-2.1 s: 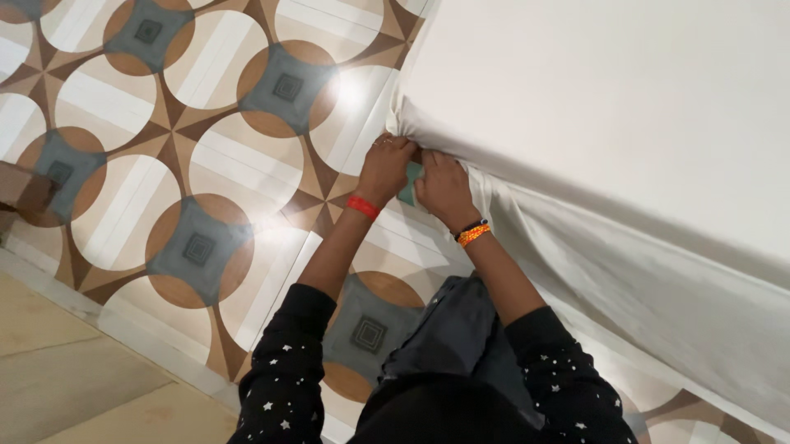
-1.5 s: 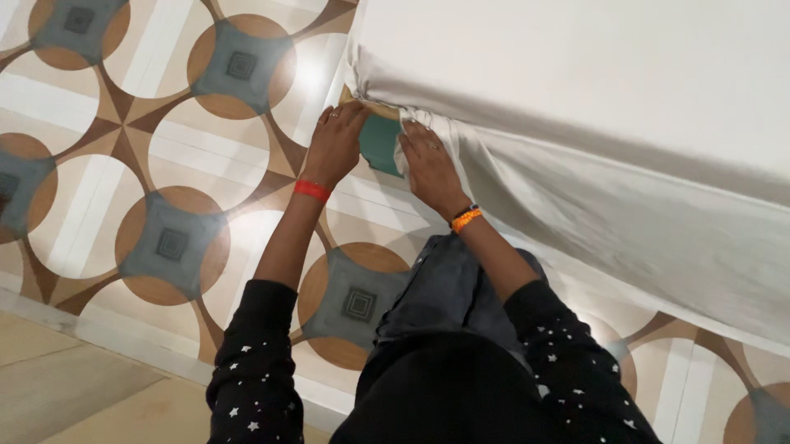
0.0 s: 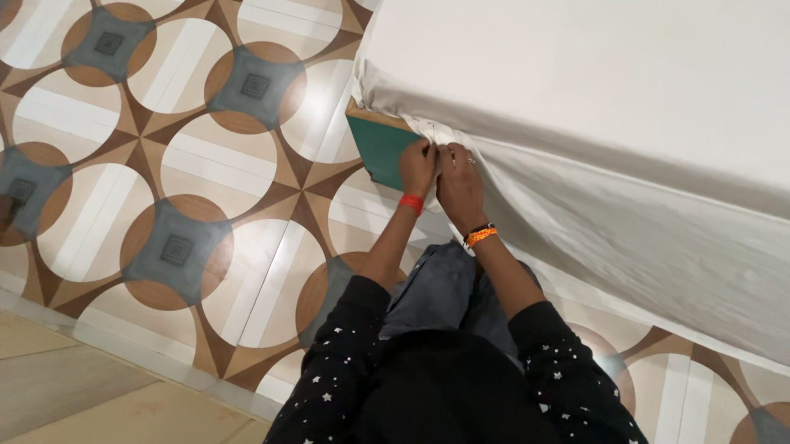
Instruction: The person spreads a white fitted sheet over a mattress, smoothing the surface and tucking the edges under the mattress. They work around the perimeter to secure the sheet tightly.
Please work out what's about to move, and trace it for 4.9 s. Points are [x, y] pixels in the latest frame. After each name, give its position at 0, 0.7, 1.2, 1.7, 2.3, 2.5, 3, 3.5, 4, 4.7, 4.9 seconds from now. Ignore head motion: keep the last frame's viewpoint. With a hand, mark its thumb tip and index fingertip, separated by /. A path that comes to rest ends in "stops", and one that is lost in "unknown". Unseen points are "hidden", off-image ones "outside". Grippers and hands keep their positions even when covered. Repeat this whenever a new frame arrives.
white bed sheet: [580, 142] [567, 139] [564, 128] [560, 131] [604, 152] [594, 143] [613, 171] [632, 159] [616, 146] [660, 150] [663, 150]
left hand: [433, 143]/[429, 152] [433, 148]/[437, 139] [430, 146]/[442, 129] [438, 158]/[447, 146] [427, 143]/[442, 124] [430, 147]/[446, 133] [443, 134]/[452, 126] [477, 161]/[499, 141] [490, 156]/[501, 138] [487, 172]/[505, 140] [491, 166]/[503, 143]
right hand: [443, 170]/[441, 146] [469, 141]/[467, 138] [462, 163]/[462, 135] [453, 168]/[455, 146] [471, 174]/[473, 140] [453, 169]/[468, 139] [476, 160]/[472, 135] [520, 162]/[518, 148] [506, 157]/[509, 136] [504, 190]/[525, 154] [501, 179]/[518, 151]

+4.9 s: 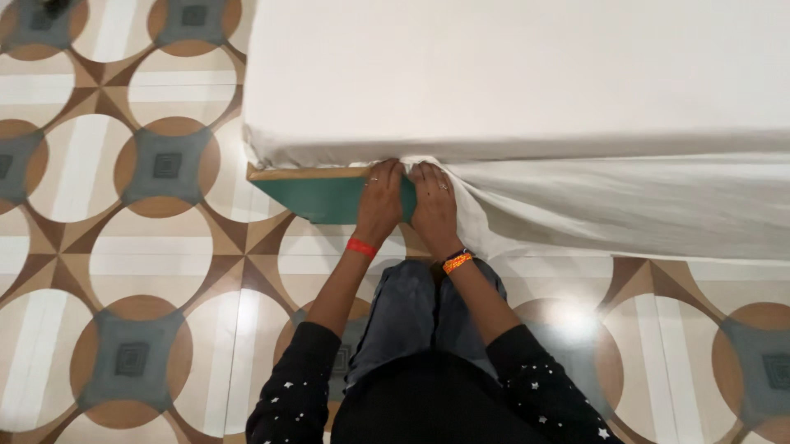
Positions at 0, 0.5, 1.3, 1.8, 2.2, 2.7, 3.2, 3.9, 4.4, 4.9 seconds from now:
white bed sheet: [531, 117] [526, 113] [532, 125] [500, 135] [511, 136] [548, 68] [571, 86] [555, 91] [543, 82] [568, 104]
left hand: [399, 187]/[400, 163] [399, 183]/[399, 163] [402, 192]/[403, 174] [408, 192]/[408, 188] [398, 199]/[394, 178] [405, 196]/[398, 189] [406, 204]/[396, 181] [431, 185]/[438, 155] [437, 189]/[437, 171] [444, 216]/[447, 191]
right hand: [412, 195]/[413, 166] [408, 187]/[407, 165] [428, 202]/[423, 176] [424, 205]/[419, 185] [431, 217]/[414, 190] [422, 207]/[411, 183] [423, 217]/[414, 187] [464, 184]/[456, 156] [447, 187]/[444, 168] [463, 219]/[455, 197]

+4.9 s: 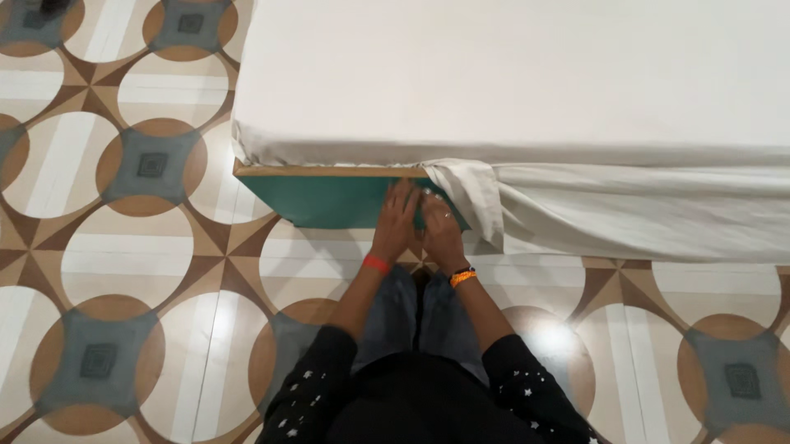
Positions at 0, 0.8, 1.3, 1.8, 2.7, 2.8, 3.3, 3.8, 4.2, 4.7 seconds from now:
white bed sheet: [525, 117] [509, 112] [508, 138] [504, 115] [483, 125] [481, 129] [472, 143] [489, 139] [470, 140] [466, 137]
left hand: [413, 211]/[417, 187] [405, 184]/[401, 176] [420, 193]/[423, 179] [443, 198]/[443, 186] [442, 197]/[451, 178] [445, 197]/[451, 182] [455, 199]/[455, 186] [447, 203]/[456, 186] [457, 203]/[461, 182] [464, 206]/[464, 191]
right hand: [430, 216]/[424, 193] [415, 183]/[415, 170] [436, 204]/[434, 178] [444, 203]/[447, 181] [465, 200]/[461, 176] [462, 198]/[460, 178] [464, 200]/[464, 181] [462, 220]/[475, 193] [475, 203]/[480, 182] [465, 197]/[466, 182]

